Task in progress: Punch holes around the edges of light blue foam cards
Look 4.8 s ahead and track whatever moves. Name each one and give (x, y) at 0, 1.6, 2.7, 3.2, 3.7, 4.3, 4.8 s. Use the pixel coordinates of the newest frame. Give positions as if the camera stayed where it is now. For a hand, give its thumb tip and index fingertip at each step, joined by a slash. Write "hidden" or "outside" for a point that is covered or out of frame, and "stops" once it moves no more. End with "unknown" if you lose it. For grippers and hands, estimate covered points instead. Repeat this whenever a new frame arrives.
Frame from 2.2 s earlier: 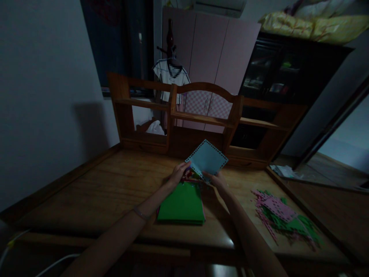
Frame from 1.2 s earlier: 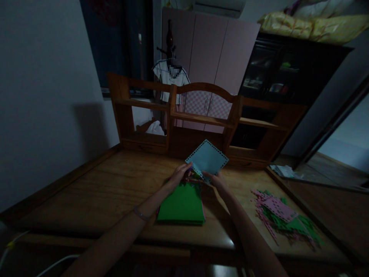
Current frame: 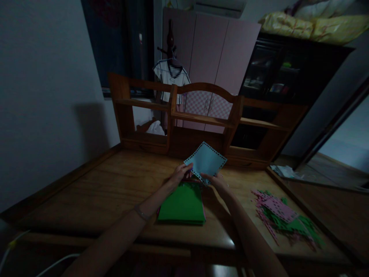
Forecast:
small purple craft punch: (189, 170) (184, 164) stops
left hand: (193, 164)/(192, 173) (182, 158)/(187, 168) (182, 159)/(185, 171) (183, 159)/(185, 171) (183, 159)/(185, 171) (182, 159)/(188, 169) (183, 159)/(189, 169)

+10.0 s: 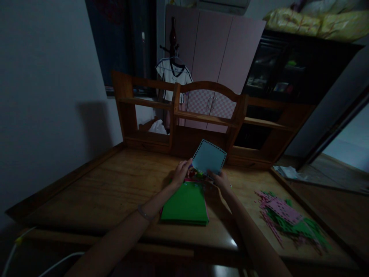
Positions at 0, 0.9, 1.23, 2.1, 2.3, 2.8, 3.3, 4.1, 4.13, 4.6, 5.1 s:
light blue foam card: (209, 158) (216, 154) (217, 154) (216, 156) (215, 156) (214, 157) (212, 158) (205, 160) stops
left hand: (191, 161)/(192, 168) (198, 168)/(193, 161) (194, 164)/(191, 160) (191, 168)/(189, 168) stops

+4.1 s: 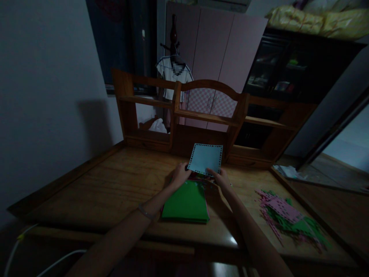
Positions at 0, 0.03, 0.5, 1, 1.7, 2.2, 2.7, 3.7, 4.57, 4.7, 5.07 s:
light blue foam card: (205, 158) (205, 158) (205, 158) (207, 158) (211, 156) (209, 157) (207, 158) (207, 158) (219, 155) stops
right hand: (209, 169)/(209, 171) (209, 169)/(209, 171) (209, 169)/(209, 171) (210, 169)/(210, 171) (214, 166)/(213, 168) (213, 167)/(212, 169) (211, 168)/(211, 170) (211, 168)/(211, 170) (219, 165)/(218, 165) stops

